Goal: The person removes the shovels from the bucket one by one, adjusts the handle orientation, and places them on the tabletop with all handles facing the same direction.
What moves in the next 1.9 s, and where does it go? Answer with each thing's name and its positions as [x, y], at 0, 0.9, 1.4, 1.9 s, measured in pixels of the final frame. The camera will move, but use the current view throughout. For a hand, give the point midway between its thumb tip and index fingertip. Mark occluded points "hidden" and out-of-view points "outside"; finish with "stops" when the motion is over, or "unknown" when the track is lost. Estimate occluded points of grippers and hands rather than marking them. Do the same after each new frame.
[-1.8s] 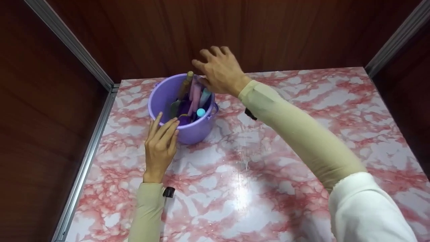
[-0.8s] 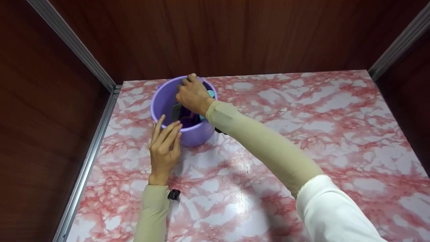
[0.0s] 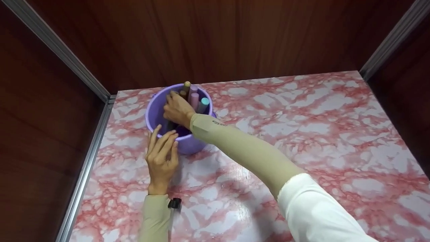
green shovel with wooden handle: [173, 114] [173, 114] [172, 101] [183, 82]
right hand: [176, 110] [178, 104] [177, 94] [193, 81]

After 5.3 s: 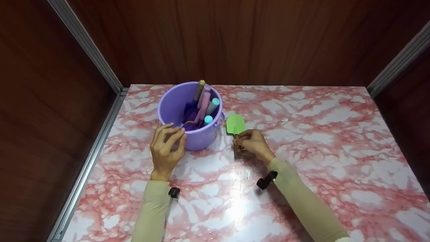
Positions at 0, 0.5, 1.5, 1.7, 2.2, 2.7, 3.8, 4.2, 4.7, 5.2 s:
right hand: [239, 137] [234, 138] [235, 139] [235, 137] [239, 118] [222, 92] [202, 112] [201, 111] [202, 111] [203, 106]

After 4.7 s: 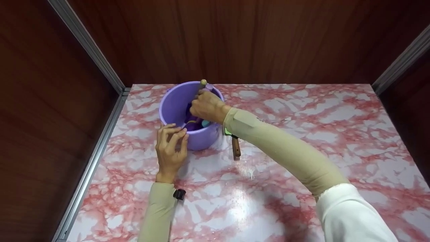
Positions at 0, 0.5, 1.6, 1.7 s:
pointed purple trowel with pink handle: [200, 113] [200, 110] [214, 93] [216, 94]
right hand: [204, 111] [205, 105] [225, 88] [228, 88]

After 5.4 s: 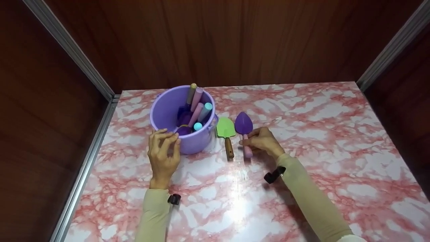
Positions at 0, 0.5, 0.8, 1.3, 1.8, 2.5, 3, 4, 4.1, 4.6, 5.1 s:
right hand: [247, 139] [247, 139] [248, 137] [248, 126] [236, 102] [203, 96] [193, 109] [193, 116] [193, 116] [193, 115] [193, 111]

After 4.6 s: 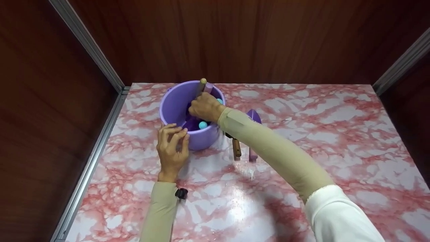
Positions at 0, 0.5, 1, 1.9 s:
square purple scoop with pink handle: [195, 119] [197, 113] [201, 106] [220, 94]
right hand: [202, 112] [203, 107] [211, 103] [233, 94]

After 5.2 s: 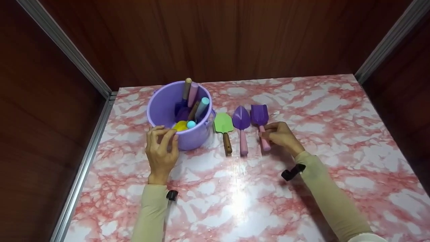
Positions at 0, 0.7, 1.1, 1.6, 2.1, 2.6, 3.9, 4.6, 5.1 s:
right hand: [264, 130] [264, 131] [264, 131] [266, 133] [266, 128] [254, 111] [194, 104] [187, 109] [188, 110]

